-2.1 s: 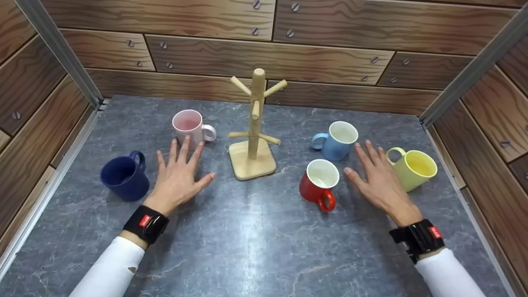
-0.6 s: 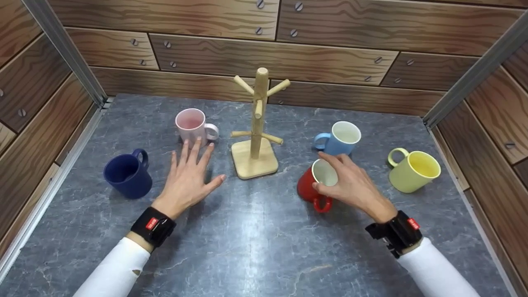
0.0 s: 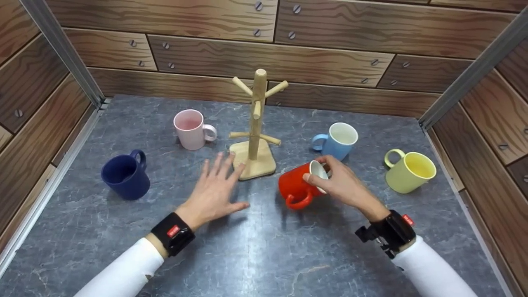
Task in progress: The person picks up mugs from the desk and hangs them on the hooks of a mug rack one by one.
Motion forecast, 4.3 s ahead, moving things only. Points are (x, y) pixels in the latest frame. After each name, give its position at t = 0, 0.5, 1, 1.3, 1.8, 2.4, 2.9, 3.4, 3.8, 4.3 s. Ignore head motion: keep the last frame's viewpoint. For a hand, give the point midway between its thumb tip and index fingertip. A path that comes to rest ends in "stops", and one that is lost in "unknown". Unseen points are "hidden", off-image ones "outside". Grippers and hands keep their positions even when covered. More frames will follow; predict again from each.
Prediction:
red mug: (301, 183) (292, 182) (285, 182) (282, 182) (279, 179) (273, 165) (269, 155) (266, 142) (263, 135) (264, 137)
left hand: (255, 186) (280, 191) (283, 189) (281, 190) (279, 187) (269, 170) (260, 158) (255, 147) (251, 139) (252, 140)
right hand: (317, 172) (310, 172) (305, 172) (302, 173) (297, 163) (296, 162) (294, 150) (292, 135) (289, 126) (287, 129)

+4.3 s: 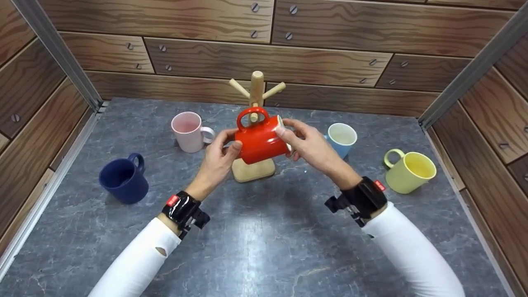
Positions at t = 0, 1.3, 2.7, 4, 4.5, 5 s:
wooden mug rack: (256, 112) (256, 112) (256, 112) (257, 114) (264, 116) (269, 119)
left hand: (250, 142) (243, 144) (243, 137) (265, 123) (259, 118) (256, 110)
right hand: (285, 131) (288, 135) (303, 141) (294, 95) (302, 100) (307, 107)

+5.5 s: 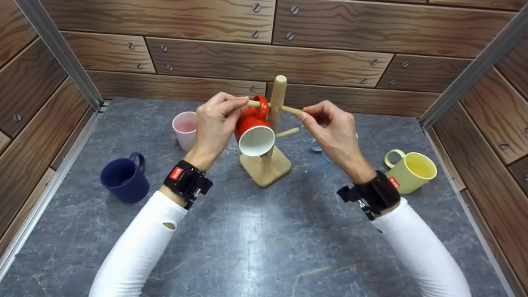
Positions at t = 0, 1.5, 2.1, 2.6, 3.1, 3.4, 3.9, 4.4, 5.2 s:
light blue mug: (329, 149) (329, 149) (329, 149) (331, 143) (333, 146) (338, 149) (334, 160) (325, 167) (295, 181)
left hand: (256, 108) (227, 135) (222, 154) (226, 162) (227, 163) (226, 163) (229, 163) (231, 165) (266, 176)
right hand: (310, 119) (339, 139) (340, 134) (338, 134) (342, 137) (344, 140) (341, 151) (337, 157) (312, 170)

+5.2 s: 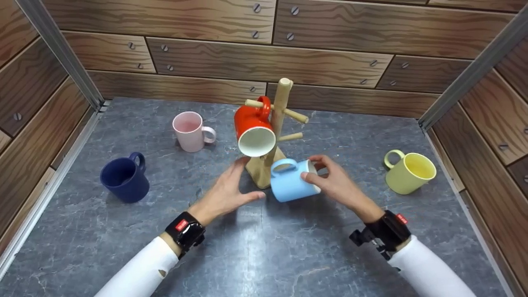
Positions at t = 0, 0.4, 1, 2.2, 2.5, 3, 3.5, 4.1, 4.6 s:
light blue mug: (295, 181) (281, 186) (273, 178) (268, 170) stops
left hand: (266, 176) (275, 186) (272, 187) (263, 172) (263, 171) (261, 170) (242, 163) (233, 140) (250, 111)
right hand: (312, 170) (298, 174) (291, 168) (289, 168) (290, 169) (294, 167) (310, 160) (322, 146) (321, 109)

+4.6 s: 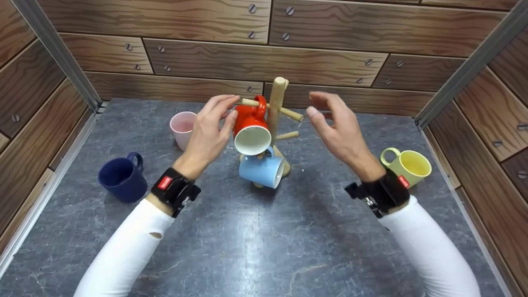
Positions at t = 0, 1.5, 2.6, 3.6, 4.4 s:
red mug: (252, 130) (255, 129) (269, 125) (265, 127) (265, 127)
wooden mug rack: (273, 129) (280, 139) (289, 144) stops
left hand: (246, 110) (263, 103) (279, 102) (245, 123) (228, 154)
right hand: (316, 108) (291, 95) (309, 101) (362, 123) (399, 149)

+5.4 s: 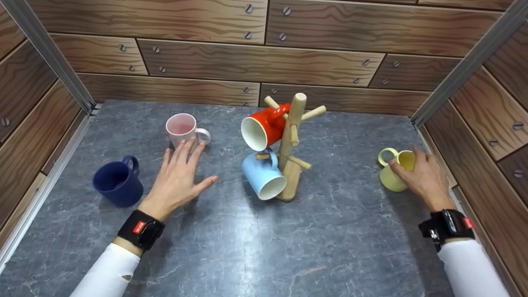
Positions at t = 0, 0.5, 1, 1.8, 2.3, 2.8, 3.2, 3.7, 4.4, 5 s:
yellow mug: (398, 172) (397, 172) (394, 169) (367, 167) (354, 175) (348, 181) (333, 185) (316, 186) (309, 173) (304, 166)
left hand: (220, 164) (219, 165) (222, 164) (234, 166) (239, 166) (255, 169) (286, 181) (305, 190) (298, 176) (293, 174)
right hand: (407, 158) (406, 160) (404, 157) (382, 154) (368, 159) (361, 165) (347, 168) (331, 171) (327, 160) (323, 156)

